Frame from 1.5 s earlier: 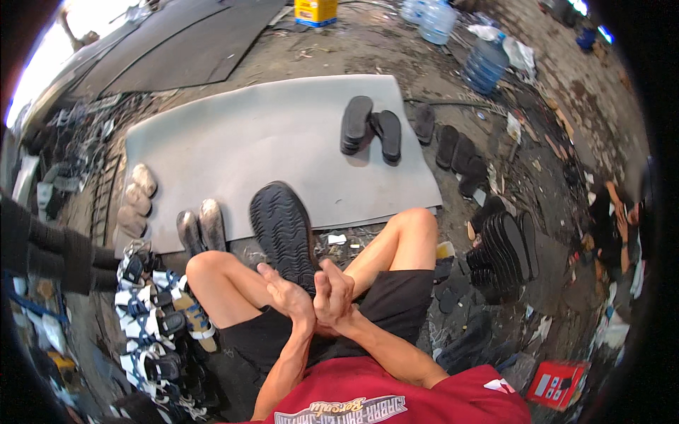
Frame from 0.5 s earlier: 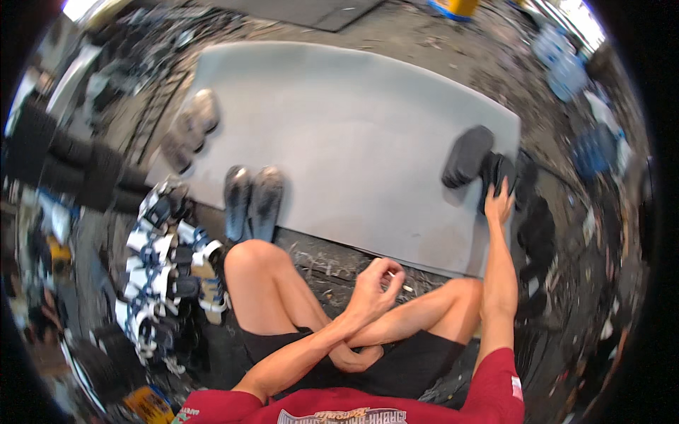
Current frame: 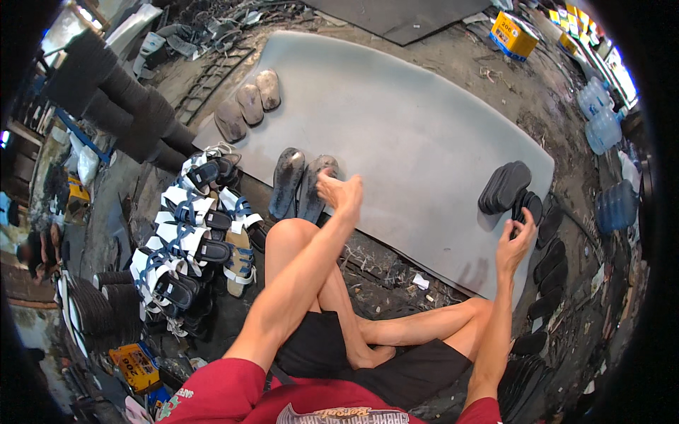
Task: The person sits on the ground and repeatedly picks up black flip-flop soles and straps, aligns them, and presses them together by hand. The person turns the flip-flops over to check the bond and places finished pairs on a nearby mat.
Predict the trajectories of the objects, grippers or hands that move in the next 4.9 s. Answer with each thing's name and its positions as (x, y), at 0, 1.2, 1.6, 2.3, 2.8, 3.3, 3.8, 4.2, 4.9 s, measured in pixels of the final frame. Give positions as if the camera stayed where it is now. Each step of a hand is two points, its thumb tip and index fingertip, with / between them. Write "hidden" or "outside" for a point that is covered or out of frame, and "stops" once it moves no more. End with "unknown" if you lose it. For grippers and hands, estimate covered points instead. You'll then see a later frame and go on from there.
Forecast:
black treaded rubber outsole: (316, 188) (410, 294) (373, 312) (423, 355) (380, 355) (371, 358) (368, 358) (342, 329) (397, 386)
black foam flip-flop sole: hidden (371, 311) (330, 329) (341, 341) (346, 354) (345, 360) (348, 361) (335, 334) (393, 374)
left hand: (353, 183)/(329, 177) (360, 325)/(363, 294) (317, 345)/(323, 312) (305, 281)/(348, 251) (321, 331)/(365, 273) (334, 339)/(380, 279) (349, 329)/(379, 293) (300, 323)/(323, 274) (379, 354)/(409, 389)
right hand: (512, 221)/(525, 211) (374, 331)/(388, 301) (355, 352)/(374, 328) (441, 346)/(407, 328) (351, 381)/(382, 358) (347, 377)/(375, 353) (345, 372)/(371, 347) (381, 365)/(389, 338) (444, 357)/(447, 346)

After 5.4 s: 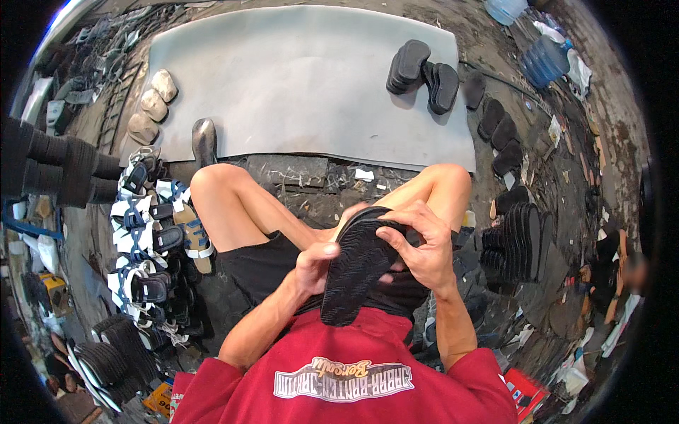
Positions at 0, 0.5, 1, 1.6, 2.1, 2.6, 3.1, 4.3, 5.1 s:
black treaded rubber outsole: (356, 264) (348, 266) (333, 271) (327, 275) (323, 275) (322, 276) (331, 272) (340, 233) (327, 179)
black foam flip-flop sole: (352, 261) (346, 263) (332, 268) (327, 273) (323, 273) (322, 274) (331, 272) (340, 233) (327, 179)
left hand: (345, 257)/(383, 214) (360, 266)/(368, 208) (354, 269)/(364, 215) (348, 260)/(354, 225) (341, 256)/(347, 229) (341, 250)/(351, 212) (331, 229)/(341, 212) (281, 200)/(298, 228) (266, 162)/(299, 188)
right hand: (381, 233)/(385, 216) (375, 237)/(384, 226) (354, 244)/(363, 230) (344, 240)/(356, 231) (339, 239)/(358, 223) (348, 235)/(344, 234) (367, 225)/(352, 242) (372, 182)/(348, 211) (364, 190)/(355, 204)

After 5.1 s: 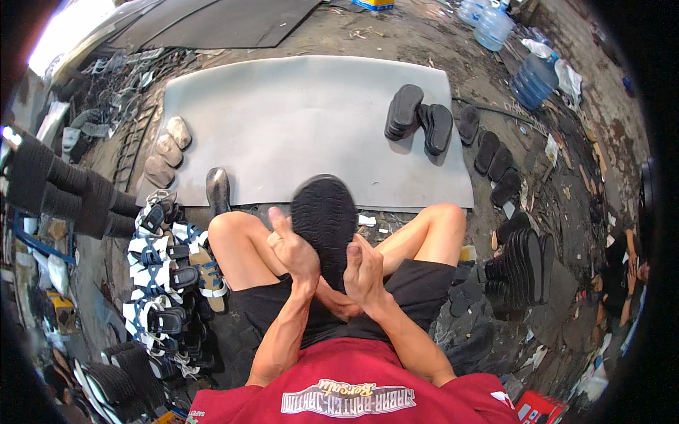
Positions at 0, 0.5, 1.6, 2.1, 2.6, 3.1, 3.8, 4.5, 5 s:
black treaded rubber outsole: (327, 228) (309, 221) (362, 173) (442, 121) (438, 127) stops
black foam flip-flop sole: (327, 228) (320, 220) (362, 173) (442, 121) (438, 127) stops
black treaded rubber outsole: (219, 191) (219, 191) (219, 191) (218, 199) (209, 186) (292, 255) (307, 284) (416, 283) (416, 283)
black foam flip-flop sole: hidden hidden hidden hidden (212, 189) (291, 257) (251, 273) (294, 259) (298, 252)
left hand: (275, 213)/(305, 236) (288, 234)/(313, 237) (222, 197)/(238, 193) (241, 219)/(210, 211) (219, 192)/(207, 195) (277, 295)/(271, 243) (206, 256)/(211, 232) (237, 237)/(255, 236) (272, 208)/(276, 198)
right hand: (361, 235)/(356, 249) (326, 275)/(341, 264) (383, 218)/(390, 192) (436, 139)/(447, 129) (388, 173)/(388, 161) (315, 284)/(283, 266) (324, 294)/(316, 257) (337, 280)/(343, 250) (350, 249)/(345, 270)

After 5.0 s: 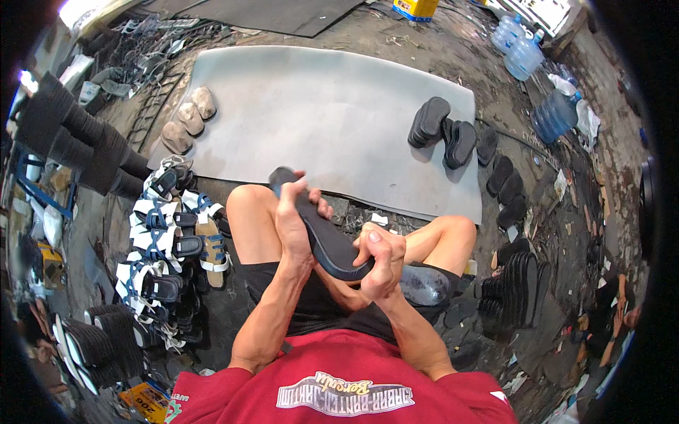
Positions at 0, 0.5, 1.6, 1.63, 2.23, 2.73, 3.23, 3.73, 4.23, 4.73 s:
black treaded rubber outsole: (422, 285) (422, 285) (423, 253) (424, 252) (368, 242) (334, 264) (334, 264) (334, 265) (343, 267) (332, 258)
black foam flip-flop sole: (321, 233) (322, 240) (303, 285) (304, 285) (301, 257) (307, 264) (310, 271) (315, 276) (318, 276) (321, 271)
left hand: (302, 186)/(305, 178) (285, 213)/(270, 195) (313, 267)/(307, 220) (314, 262)/(303, 219) (244, 216)/(273, 178) (282, 245)/(310, 189) (287, 247)/(321, 192) (293, 243)/(322, 208) (327, 220)/(329, 201) (321, 221)/(322, 196)
right hand: (376, 237)/(364, 259) (384, 270)/(400, 233) (457, 237)/(419, 226) (454, 240)/(414, 229) (378, 254)/(370, 219) (330, 309)/(342, 269) (330, 310)/(340, 269) (329, 304)/(339, 265) (335, 283)/(339, 249) (323, 280)/(330, 241)

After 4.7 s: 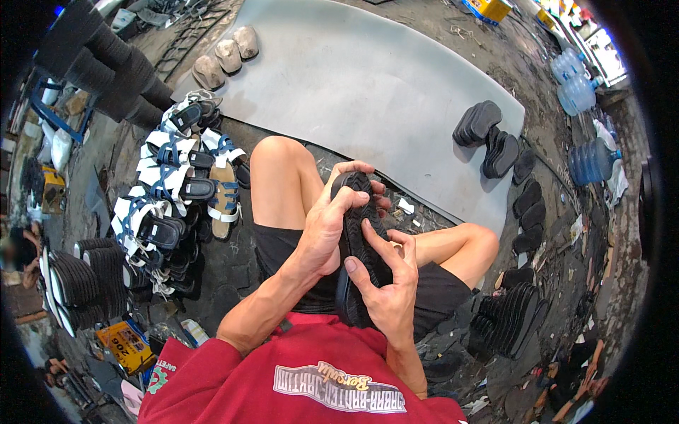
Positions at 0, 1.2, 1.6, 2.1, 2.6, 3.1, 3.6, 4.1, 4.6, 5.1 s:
black treaded rubber outsole: (365, 244) (412, 267) (413, 275) (402, 273) (380, 277) (371, 278) (367, 279) (409, 259) (421, 242) (422, 234)
black foam flip-flop sole: (348, 254) (407, 260) (409, 269) (398, 268) (378, 273) (371, 275) (367, 277) (409, 259) (421, 242) (422, 234)
left hand: (363, 199)/(369, 171) (381, 246)/(413, 277) (384, 256)/(420, 289) (374, 307)/(396, 301) (390, 286)/(398, 234) (394, 274)/(408, 237) (391, 251)/(401, 238) (417, 206)/(403, 216) (410, 187)/(397, 220) (409, 187)/(402, 210)
right hand: (347, 264)/(366, 224) (456, 239)/(458, 230) (455, 243)/(463, 232) (431, 253)/(437, 239) (414, 262)/(425, 248) (396, 257)/(410, 252) (390, 251)/(410, 238) (436, 230)/(413, 236) (466, 226)/(432, 238) (448, 226)/(422, 232)

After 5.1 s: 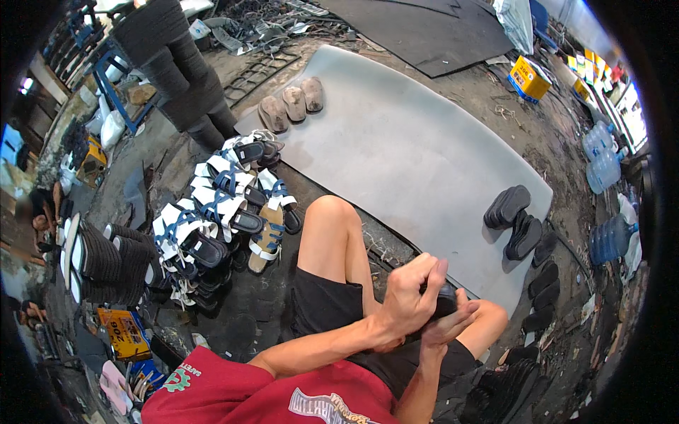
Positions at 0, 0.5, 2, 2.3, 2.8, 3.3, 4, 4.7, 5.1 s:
black treaded rubber outsole: (442, 303) (452, 289) hidden hidden hidden hidden hidden hidden hidden
black foam flip-flop sole: (442, 303) (450, 285) (534, 239) (528, 243) (523, 240) (532, 249) hidden hidden hidden
stack of black soles: (522, 237) (522, 237) (522, 237) (523, 240) (524, 238) (536, 248) (507, 267) (527, 277) (524, 256)
left hand: (441, 262)/(431, 280) (413, 268)/(421, 290) (403, 275)/(403, 271) (401, 276)/(400, 275) (409, 282)/(407, 282) (407, 276)/(405, 279) (406, 278)/(403, 281) stops
right hand: (466, 298)/(442, 302) (460, 303)/(449, 304) (522, 241)/(531, 240) (528, 247)/(524, 256) (520, 237)/(526, 248) (529, 248)/(550, 258) (493, 273)/(525, 271) (505, 282)/(535, 288) (511, 263)/(540, 270)

